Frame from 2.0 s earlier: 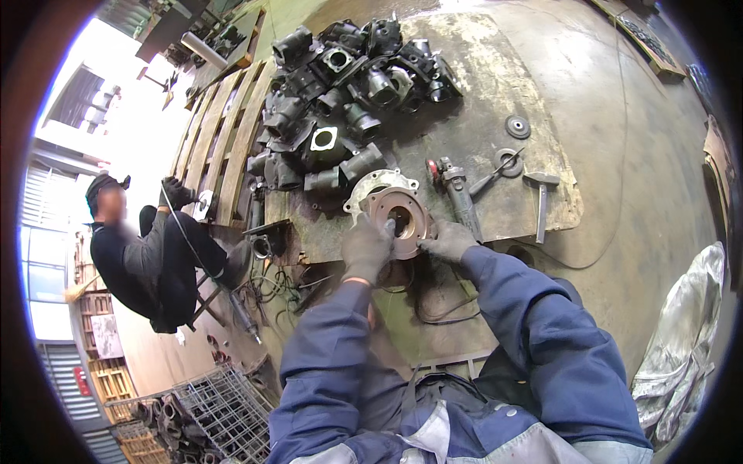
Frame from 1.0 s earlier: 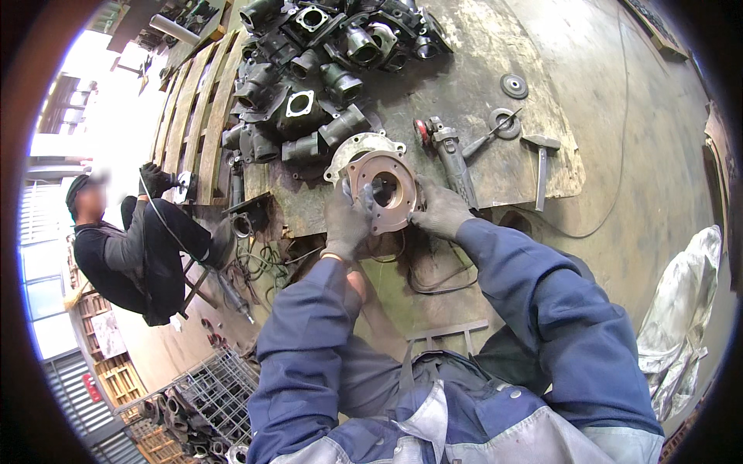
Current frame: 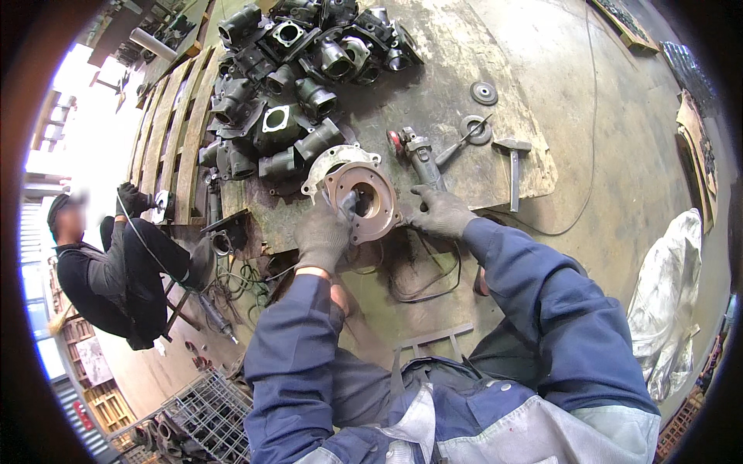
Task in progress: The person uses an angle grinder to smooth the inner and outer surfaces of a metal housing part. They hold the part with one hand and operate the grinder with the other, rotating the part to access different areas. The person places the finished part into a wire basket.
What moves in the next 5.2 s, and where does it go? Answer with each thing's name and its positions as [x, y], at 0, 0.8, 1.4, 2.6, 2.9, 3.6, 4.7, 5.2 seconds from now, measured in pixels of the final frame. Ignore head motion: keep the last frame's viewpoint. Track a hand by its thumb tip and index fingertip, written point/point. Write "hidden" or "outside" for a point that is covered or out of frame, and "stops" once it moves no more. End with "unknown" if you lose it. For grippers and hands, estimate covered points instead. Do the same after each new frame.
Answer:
angle grinder with red wire cup brush: [425, 166] [430, 163] [416, 159] [429, 216] [419, 221] [382, 218] [393, 253] [411, 276]
left hand: [349, 197]/[321, 195] [375, 218]/[373, 210] [435, 212]/[408, 174] [451, 219]/[441, 214] [440, 230]/[431, 222] [398, 217]/[393, 214] [416, 249]/[404, 244] [436, 274]/[421, 264]
right hand: [411, 218]/[419, 188] [430, 193]/[442, 176] [435, 229]/[442, 185] [425, 262]/[428, 238] [421, 264]/[417, 240] [389, 251]/[383, 232] [409, 289]/[401, 269] [426, 310]/[419, 290]

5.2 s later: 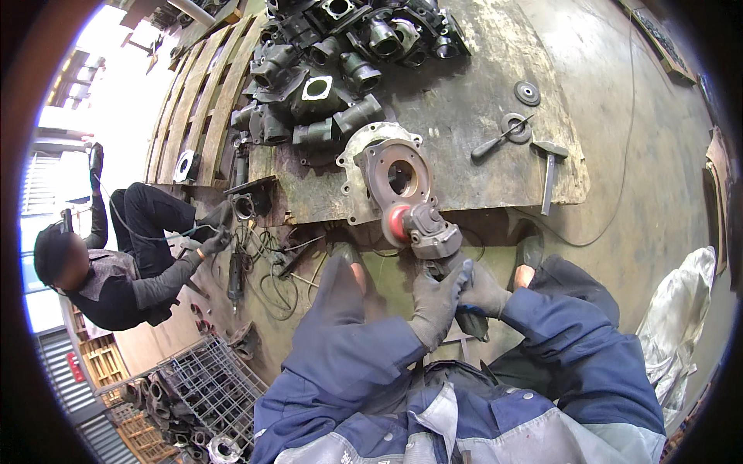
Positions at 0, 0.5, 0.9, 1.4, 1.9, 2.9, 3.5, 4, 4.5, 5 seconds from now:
angle grinder with red wire cup brush: [442, 261] [446, 262] [451, 252] [440, 255] [451, 250] [456, 251] [462, 249] [466, 238] [456, 221] [444, 193]
left hand: [466, 263]/[452, 251] [471, 261]/[456, 250] [475, 259]/[463, 252] [464, 260]/[451, 250] [475, 252]/[464, 245] [478, 253]/[469, 249] [481, 252]/[475, 246] [485, 237]/[475, 236] [474, 217]/[467, 219] [454, 190]/[448, 186]
right hand: [450, 299]/[445, 278] [449, 296]/[444, 272] [449, 291]/[449, 268] [446, 297]/[447, 275] [452, 281]/[448, 266] [448, 282]/[449, 258] [461, 273]/[458, 265] [457, 262]/[459, 248] [446, 245]/[446, 231] [436, 216]/[432, 202]

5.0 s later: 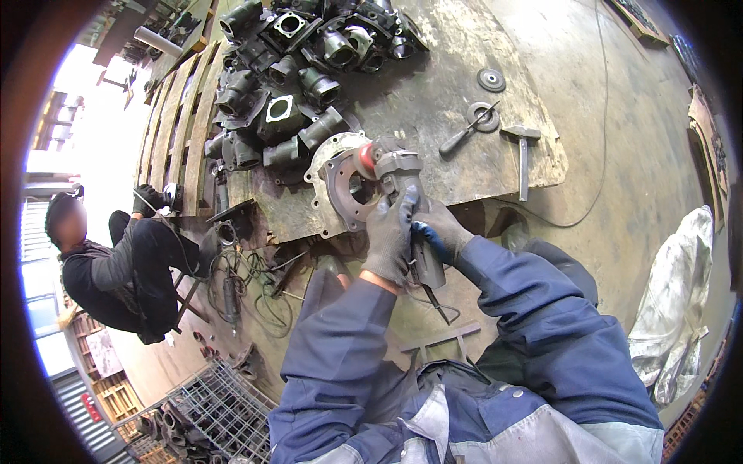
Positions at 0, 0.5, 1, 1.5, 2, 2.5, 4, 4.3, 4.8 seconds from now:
angle grinder with red wire cup brush: [407, 196] [395, 197] [385, 201] [380, 197] [399, 205] [396, 203] [403, 230] [397, 231] [397, 227]
left hand: [416, 191]/[411, 188] [402, 195]/[401, 194] [390, 198]/[390, 190] [385, 196]/[390, 191] [407, 197]/[410, 196] [405, 202]/[404, 197] [423, 228]/[414, 221] [417, 230]/[410, 222] [414, 221]/[407, 216]
right hand: [403, 219]/[399, 206] [403, 225]/[395, 210] [382, 224]/[376, 198] [380, 223]/[370, 194] [404, 234]/[395, 219] [399, 231]/[392, 214] [403, 263]/[404, 241] [402, 255]/[404, 242] [403, 251]/[401, 240]

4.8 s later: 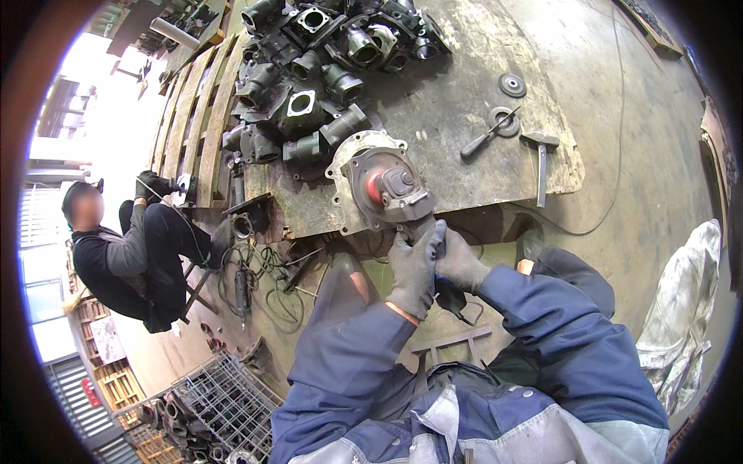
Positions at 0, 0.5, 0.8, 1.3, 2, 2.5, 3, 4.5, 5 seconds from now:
angle grinder with red wire cup brush: [419, 227] [427, 236] [424, 219] [427, 232] [425, 210] [430, 208] [425, 202] [428, 238] [427, 243]
left hand: [438, 222]/[430, 218] [451, 235]/[440, 226] [441, 219]/[433, 213] [446, 231]/[437, 225] [438, 211]/[433, 211] [441, 207]/[436, 206] [435, 206]/[432, 203] [449, 238]/[437, 229] [448, 242]/[434, 230]
right hand: [424, 251]/[422, 241] [433, 265]/[429, 252] [423, 251]/[420, 239] [431, 262]/[424, 244] [425, 243]/[418, 228] [435, 238]/[423, 220] [433, 235]/[422, 218] [434, 266]/[431, 250] [434, 266]/[435, 253]

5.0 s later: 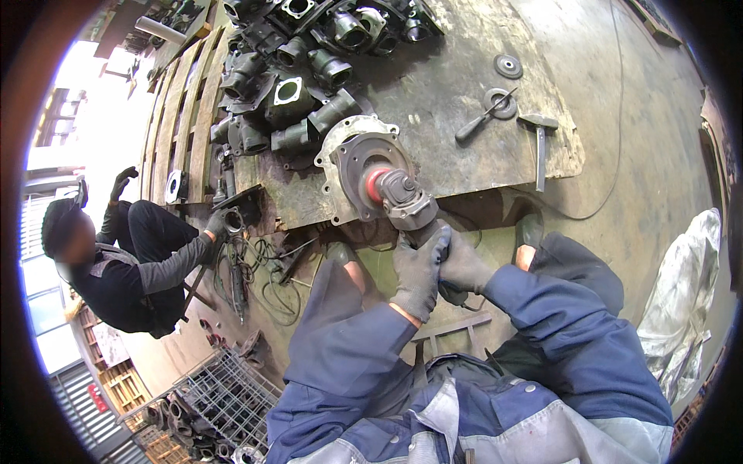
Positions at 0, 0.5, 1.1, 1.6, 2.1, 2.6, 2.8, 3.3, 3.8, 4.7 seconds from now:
angle grinder with red wire cup brush: [421, 231] [423, 245] [452, 241] [451, 216] [416, 234] [411, 231] [411, 234] [413, 227] [410, 236] [418, 233]
left hand: [444, 230]/[429, 218] [449, 248]/[437, 239] [476, 247]/[466, 239] [468, 223]/[456, 219] [433, 241]/[423, 239] [429, 235]/[420, 230] [430, 235]/[421, 230] [429, 230]/[422, 224] [429, 241]/[419, 230] [438, 235]/[427, 232]
right hand: [430, 255]/[431, 241] [429, 270]/[426, 256] [447, 272]/[453, 260] [448, 256]/[446, 232] [409, 269]/[406, 251] [400, 265]/[400, 243] [398, 262]/[400, 244] [398, 260]/[405, 238] [396, 271]/[400, 247] [404, 266]/[412, 243]

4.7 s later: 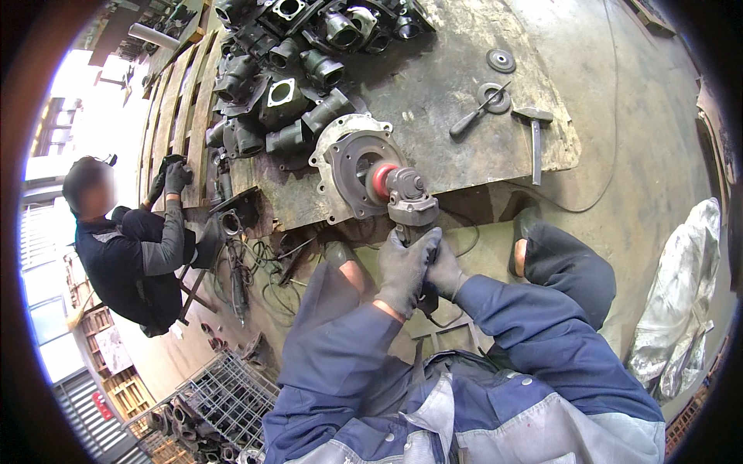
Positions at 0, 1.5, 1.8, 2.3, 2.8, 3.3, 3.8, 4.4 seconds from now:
angle grinder with red wire cup brush: [414, 230] [409, 205] [411, 204] [425, 219] [428, 205] [427, 202] [424, 198] [419, 194]
left hand: [435, 231]/[424, 228] [422, 203]/[416, 200] [424, 203]/[419, 199] [437, 220]/[432, 219] [435, 204]/[432, 205] [433, 201]/[433, 202] [430, 200]/[429, 198] [427, 196]/[426, 194]
right hand: [401, 263]/[410, 240] [411, 236]/[405, 214] [417, 238]/[406, 215] [428, 252]/[417, 231] [427, 229]/[417, 216] [427, 224]/[417, 215] [422, 221]/[414, 213] [418, 222]/[412, 209]

